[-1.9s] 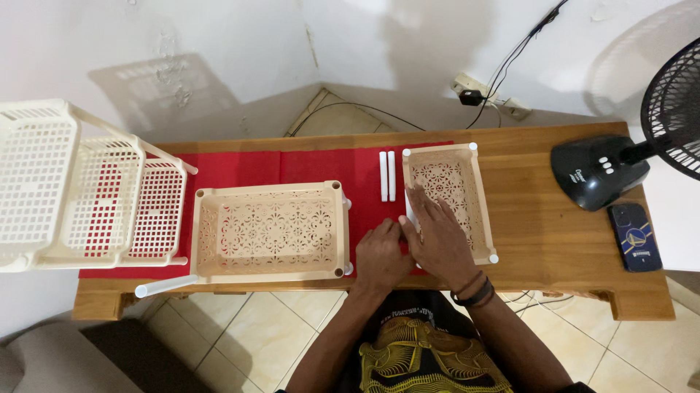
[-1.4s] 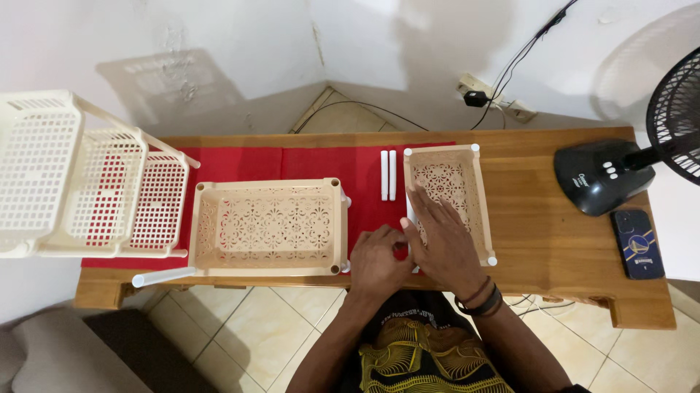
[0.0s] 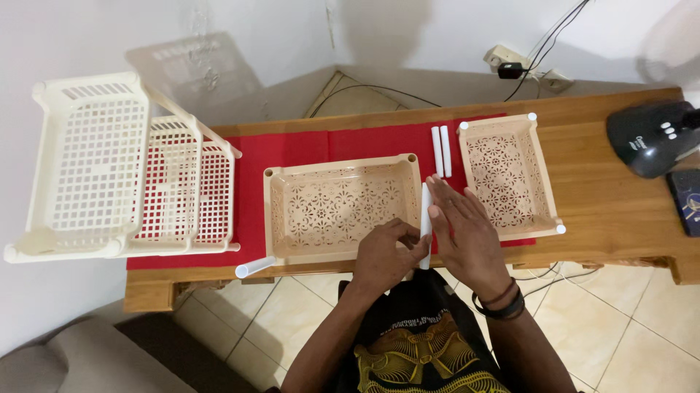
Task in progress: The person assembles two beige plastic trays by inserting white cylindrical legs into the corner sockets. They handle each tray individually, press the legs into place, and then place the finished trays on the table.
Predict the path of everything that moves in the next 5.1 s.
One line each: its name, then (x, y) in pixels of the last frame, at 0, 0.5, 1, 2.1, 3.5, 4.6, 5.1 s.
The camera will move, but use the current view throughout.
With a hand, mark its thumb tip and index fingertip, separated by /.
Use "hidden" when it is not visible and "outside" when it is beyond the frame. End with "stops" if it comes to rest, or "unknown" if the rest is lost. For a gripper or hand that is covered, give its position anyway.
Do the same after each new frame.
white cylindrical plastic leg: (425, 224) (424, 214) (429, 243) hidden hidden hidden hidden
left hand: (430, 241)/(420, 241) (425, 241)/(420, 227) (427, 255)/(425, 236) (420, 255)/(420, 233) (416, 253)/(415, 243) (429, 243)/(425, 217) (413, 225)/(406, 193)
right hand: (432, 209)/(429, 178) (438, 211)/(434, 177) (439, 221)/(428, 189) (398, 223)/(393, 181) (389, 224)/(393, 177) (373, 213)/(380, 157) (358, 223)/(366, 172)

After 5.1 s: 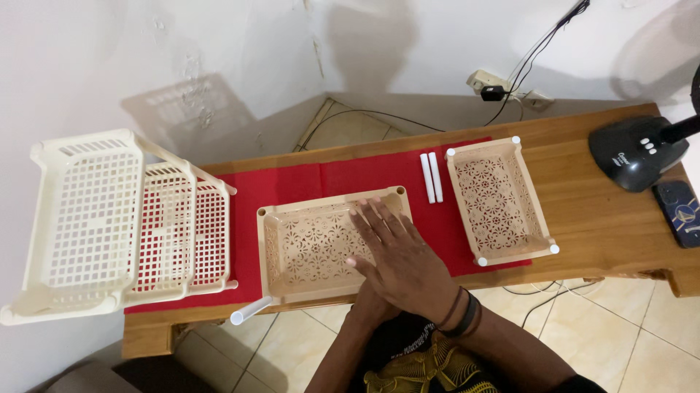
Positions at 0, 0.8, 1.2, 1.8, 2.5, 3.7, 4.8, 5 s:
white cylindrical plastic leg: (428, 178) (428, 178) (428, 178) (428, 178) (428, 178) (428, 178) (433, 164) (448, 155)
left hand: (407, 257)/(398, 223) (424, 281)/(416, 242) (434, 298)/(427, 254) (416, 260)/(386, 209) (528, 227)/(514, 183) (443, 192)/(429, 184) (454, 192)/(432, 179) (473, 193)/(447, 172)
right hand: (351, 261)/(356, 210) (354, 256)/(363, 204) (355, 252)/(370, 201) (411, 242)/(427, 194) (529, 213)/(539, 170) (440, 175)/(438, 153) (438, 170)/(434, 148) (454, 163)/(446, 144)

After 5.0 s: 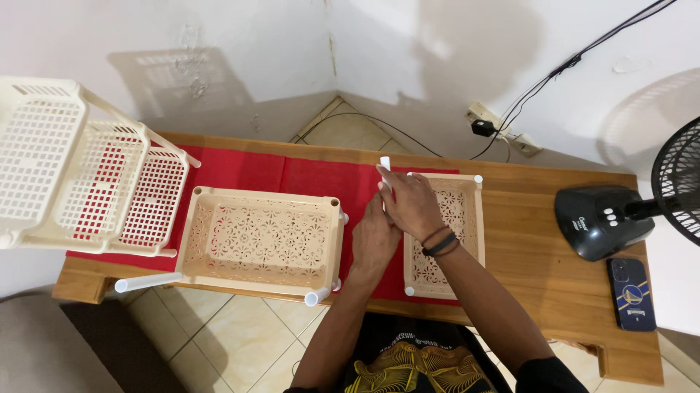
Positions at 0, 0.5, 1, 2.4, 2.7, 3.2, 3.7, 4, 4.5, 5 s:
white cylindrical plastic leg: (386, 178) (407, 175) (379, 192) (141, 187) (134, 174) (157, 187) hidden hidden hidden hidden
left hand: (398, 221)/(380, 194) (416, 231)/(399, 190) (396, 251)/(368, 204) (147, 246)/(146, 205) (163, 219)/(170, 197) (185, 201)/(186, 184) (186, 206)/(190, 192) (202, 204)/(204, 194) (219, 208)/(219, 189) (214, 205)/(207, 181)
right hand: (383, 187)/(381, 167) (401, 182)/(405, 151) (370, 200)/(374, 161) (100, 191)/(123, 162) (77, 189)/(82, 150) (89, 163)/(97, 134) (98, 167)/(118, 138) (112, 175)/(130, 137) (124, 175)/(132, 134) (124, 172)/(134, 136)

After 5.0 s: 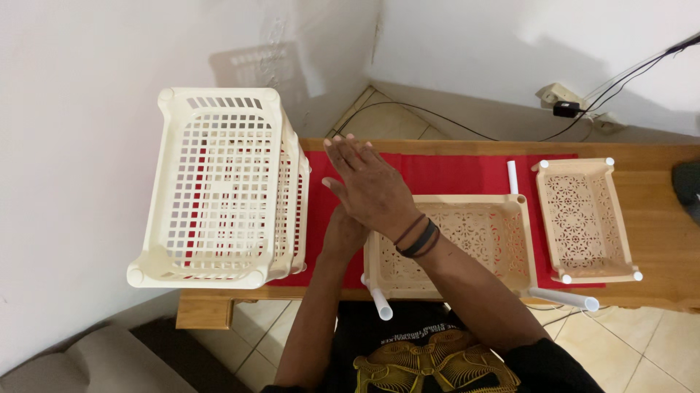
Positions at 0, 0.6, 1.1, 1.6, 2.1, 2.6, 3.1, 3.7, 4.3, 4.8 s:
white cylindrical plastic leg: (513, 178) (513, 178) (513, 178) (513, 178) (513, 178) (513, 178) (513, 178) (513, 178) (526, 186) (601, 184)
left hand: (378, 209)/(369, 185) (363, 208)/(366, 192) (365, 213)/(358, 184) (399, 216)/(372, 161) (529, 240)/(504, 177) (682, 244)/(669, 191) (665, 215)/(638, 182) (537, 205)/(520, 197) (541, 202)/(524, 196) (619, 206)/(583, 191)
right hand: (326, 183)/(332, 142) (327, 182)/(332, 144) (325, 185)/(344, 133) (385, 200)/(410, 143) (532, 230)/(565, 165) (679, 231)/(699, 177) (668, 214)/(684, 171) (555, 213)/(562, 186) (559, 209)/(565, 183) (618, 209)/(628, 173)

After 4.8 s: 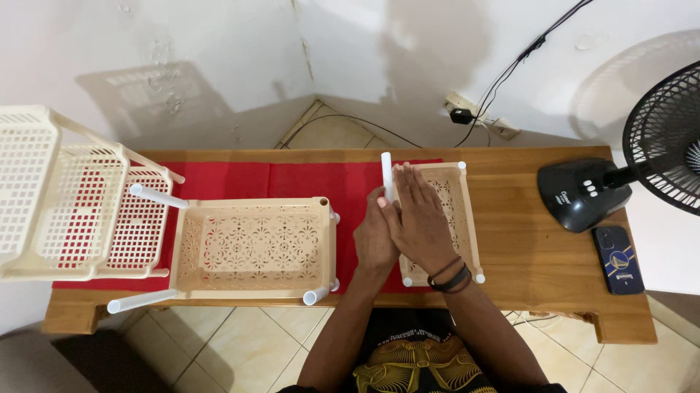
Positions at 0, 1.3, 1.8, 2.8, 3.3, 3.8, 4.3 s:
white cylindrical plastic leg: (387, 180) (303, 176) (298, 173) hidden hidden hidden hidden
left hand: (397, 202)/(379, 188) (312, 224)/(295, 188) (302, 209)/(304, 193) (317, 207)/(320, 194) (318, 207)/(318, 205) stops
right hand: (383, 203)/(400, 168) (291, 218)/(306, 173) (281, 205)/(285, 167) (261, 162)/(273, 134) (268, 153)/(281, 121) (264, 166)/(279, 137) (270, 172)/(286, 145)

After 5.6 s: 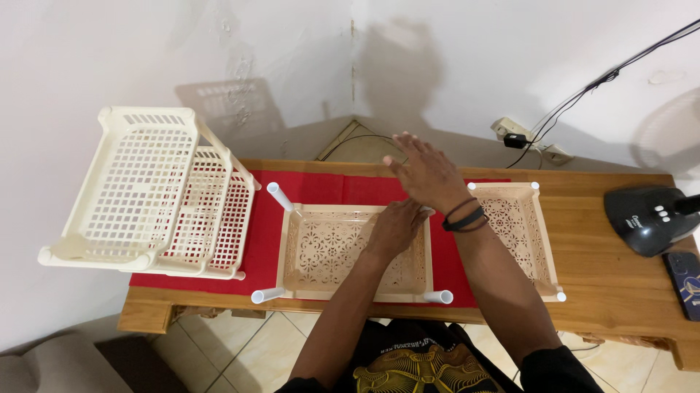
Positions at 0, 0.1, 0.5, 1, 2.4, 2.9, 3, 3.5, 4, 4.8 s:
left hand: (431, 211)/(426, 205) (429, 211)/(424, 207) (427, 213)/(424, 210) (425, 216)/(424, 212) (431, 218)/(426, 212) (421, 229)/(403, 187) (425, 226)/(408, 184) (437, 241)/(412, 191) (471, 251)/(454, 204) (577, 268)/(554, 230)
right hand: (387, 163)/(398, 134) (387, 169)/(398, 141) (385, 170)/(399, 133) (387, 166)/(403, 121) (400, 160)/(414, 131) (419, 220)/(437, 176) (419, 230)/(438, 182) (426, 245)/(447, 197) (460, 255)/(483, 207) (586, 266)/(611, 225)

